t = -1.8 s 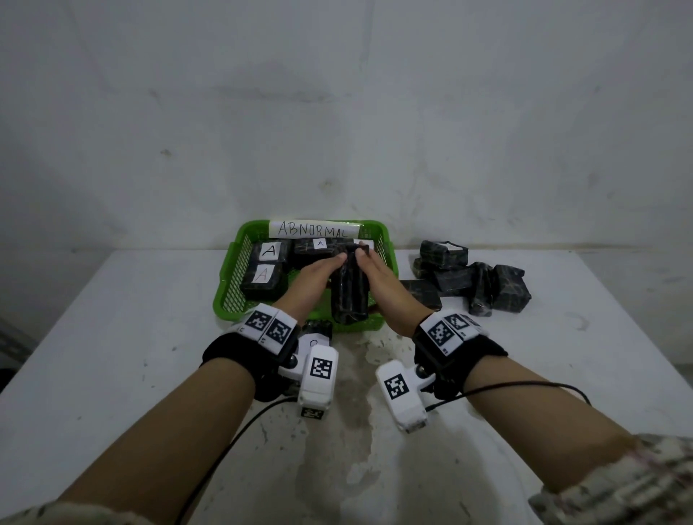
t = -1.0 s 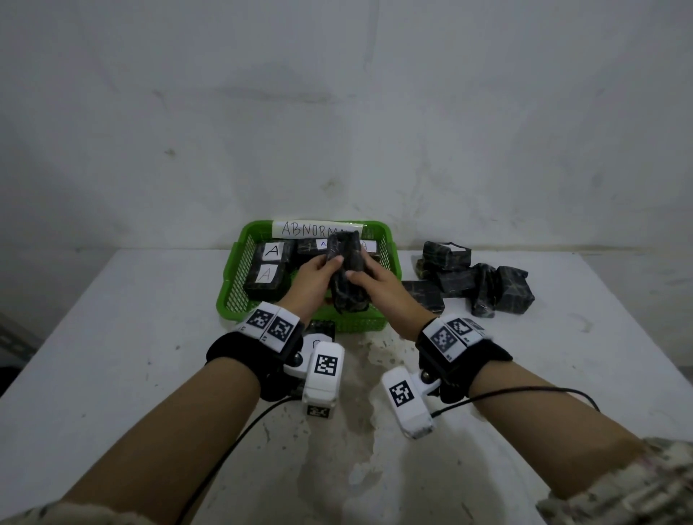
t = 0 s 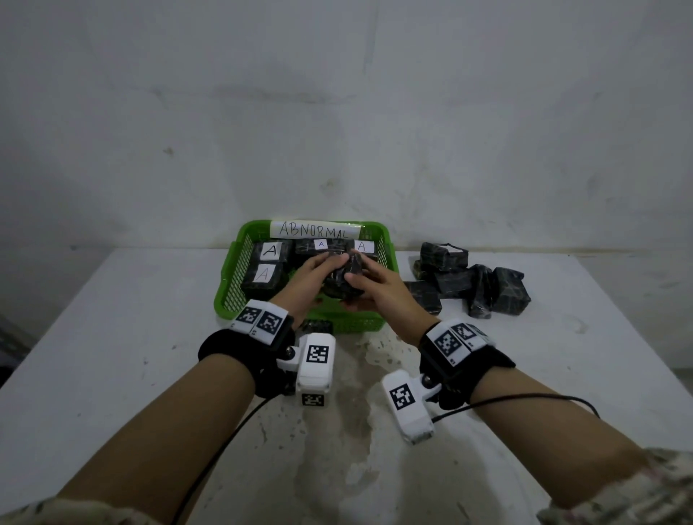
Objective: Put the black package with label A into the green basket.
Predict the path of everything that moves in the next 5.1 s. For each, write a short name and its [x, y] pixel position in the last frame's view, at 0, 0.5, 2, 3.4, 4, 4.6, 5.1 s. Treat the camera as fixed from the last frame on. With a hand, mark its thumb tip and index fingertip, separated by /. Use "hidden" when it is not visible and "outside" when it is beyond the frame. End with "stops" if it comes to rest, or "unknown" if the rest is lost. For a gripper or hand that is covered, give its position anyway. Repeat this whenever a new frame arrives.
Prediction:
black package with cream label A: [344, 275] [348, 268] [354, 271] [310, 268] stops
left hand: [351, 252]/[342, 255] [313, 250]/[316, 237] [349, 263]/[344, 249] [262, 264]/[214, 267] [294, 251]/[240, 247] [403, 269]/[382, 259] [404, 263]/[380, 256]
right hand: [347, 273]/[348, 251] [383, 274]/[369, 279] [338, 285]/[358, 253] [321, 268]/[325, 270] [354, 235]/[360, 226] [455, 279]/[466, 275] [436, 266]/[463, 268]

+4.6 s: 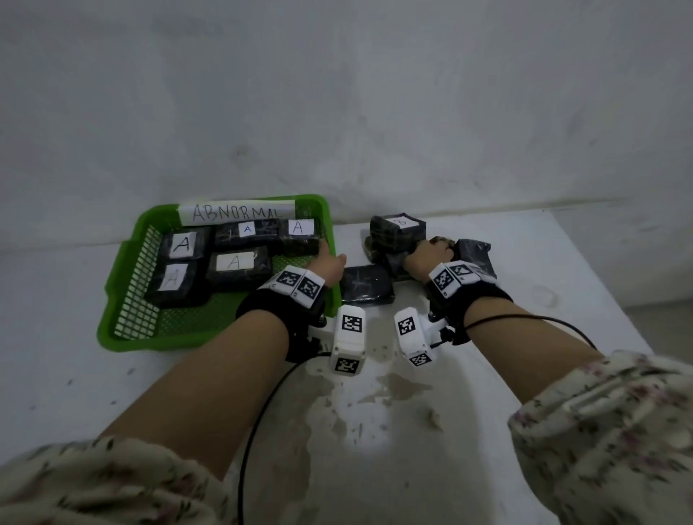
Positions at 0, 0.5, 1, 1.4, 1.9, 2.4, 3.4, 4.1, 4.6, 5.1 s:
small black package with label A: [406, 264] [410, 250] [331, 269] [278, 298] [253, 285] [268, 295] [260, 286] [252, 281] [248, 306] [259, 299]
left hand: [344, 257]/[321, 243] [343, 251]/[317, 241] [318, 237]/[319, 224] [266, 276]/[261, 247] [244, 283]/[231, 248] [240, 272]/[259, 278] [246, 274]/[259, 253] [245, 284]/[234, 255] [246, 268]/[255, 268] [247, 280]/[244, 268]
right hand: [410, 259]/[424, 251] [385, 248]/[420, 244] [324, 244]/[321, 248] [267, 283]/[273, 277] [252, 289]/[263, 268] [255, 279]/[275, 257] [259, 276]/[256, 248] [239, 294]/[278, 238] [256, 269]/[240, 262] [256, 279]/[260, 246]

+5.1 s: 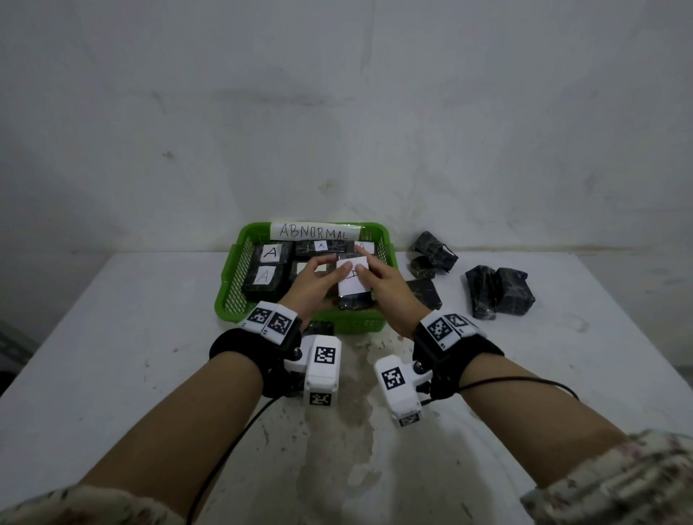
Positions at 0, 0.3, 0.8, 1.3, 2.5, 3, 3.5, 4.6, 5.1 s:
small black package with label A: [353, 281] [352, 278] [346, 275] [347, 283] [343, 272] [342, 266] [343, 276] [338, 280] [351, 268]
left hand: [349, 264]/[342, 259] [344, 264]/[340, 259] [338, 273]/[332, 262] [341, 253]/[343, 257] [334, 253]/[347, 270] [334, 267]/[330, 259] [331, 299]/[339, 265] [327, 281]/[326, 284] [274, 258]/[271, 256]
right hand: [353, 266]/[353, 245] [340, 289]/[348, 258] [343, 288]/[367, 251] [350, 256]/[355, 245] [346, 262]/[343, 241] [348, 288]/[344, 247] [353, 264]/[345, 259] [353, 262]/[343, 274] [355, 266]/[355, 269]

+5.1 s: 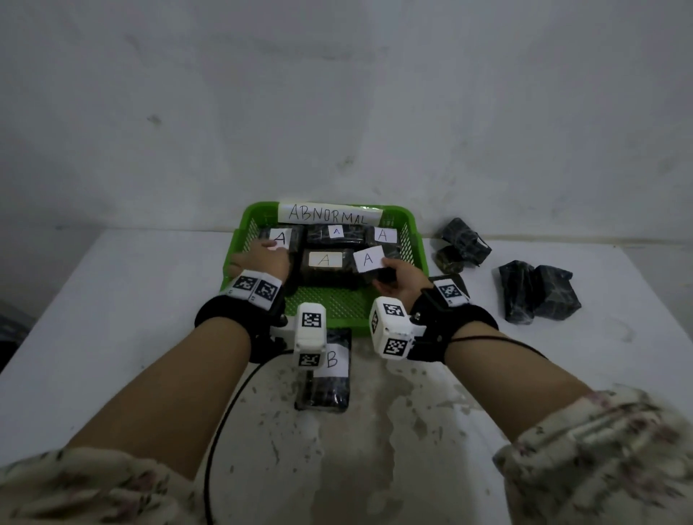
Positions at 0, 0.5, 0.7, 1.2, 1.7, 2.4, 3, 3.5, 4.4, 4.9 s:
thick black package with label A: [557, 292] [557, 292] [557, 292] [557, 292] [552, 285] [463, 268] [387, 291] [387, 285] [368, 282] [383, 286]
left hand: [283, 251]/[279, 246] [261, 268]/[223, 261] [265, 268]/[215, 253] [392, 261]/[354, 248] [445, 283]/[408, 262] [451, 245]/[427, 234] [385, 274]/[382, 248] [383, 280]/[379, 243] [378, 261]/[365, 261] [381, 271]/[387, 265]
right hand: [377, 262]/[377, 266] [377, 264]/[375, 273] [373, 265]/[385, 272] [445, 261]/[443, 260] [535, 286]/[569, 264] [486, 278]/[475, 253] [393, 285]/[385, 264] [380, 295]/[379, 266] [402, 289]/[387, 270] [388, 277]/[389, 251]

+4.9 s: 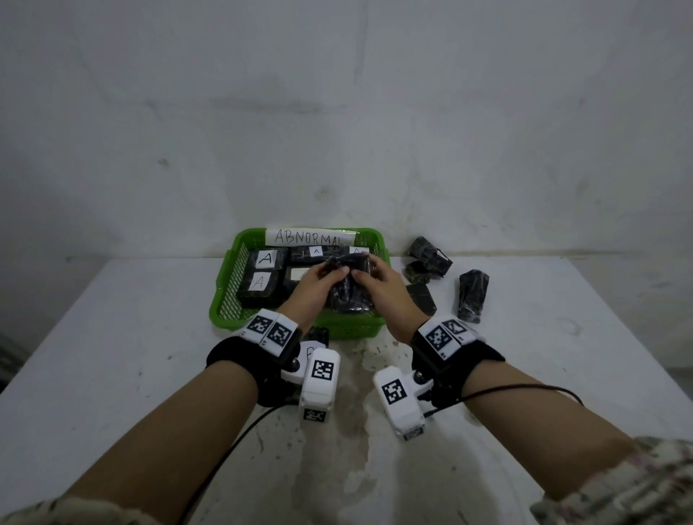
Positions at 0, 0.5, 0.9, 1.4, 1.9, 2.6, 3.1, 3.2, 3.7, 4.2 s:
thick black package with label A: [351, 283] [344, 275] [348, 276] [347, 276] [346, 271] [354, 258] [343, 284] [347, 291] [344, 290] [347, 283]
left hand: [346, 267]/[352, 265] [346, 268]/[342, 261] [326, 254]/[332, 255] [342, 258]/[333, 247] [341, 270]/[330, 243] [330, 263]/[325, 233] [343, 278]/[341, 248] [352, 289]/[349, 252] [340, 266]/[341, 257] [340, 275]/[339, 251]
right hand: [352, 273]/[354, 254] [339, 289]/[345, 255] [368, 265]/[357, 259] [354, 264]/[360, 266] [350, 272]/[357, 254] [370, 249]/[356, 243] [378, 256]/[348, 282] [368, 254]/[340, 285] [345, 271]/[335, 280] [347, 286]/[341, 277]

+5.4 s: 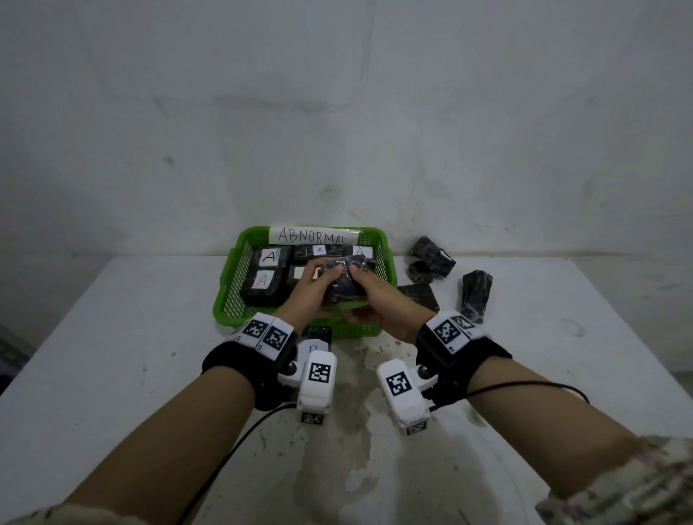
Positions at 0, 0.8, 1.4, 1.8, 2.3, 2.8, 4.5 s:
thick black package with label A: [346, 279] [349, 267] [354, 277] [356, 280] [361, 290] [357, 286] [278, 294]
left hand: [341, 266]/[337, 261] [328, 253]/[333, 252] [342, 262]/[339, 264] [343, 263]/[338, 262] [352, 265]/[351, 269] [349, 273]/[351, 269] [234, 285]/[235, 304]
right hand: [349, 263]/[338, 271] [347, 262]/[349, 263] [368, 264]/[346, 280] [356, 254]/[345, 265] [357, 265]/[346, 271] [352, 278]/[344, 282] [277, 282]/[291, 285]

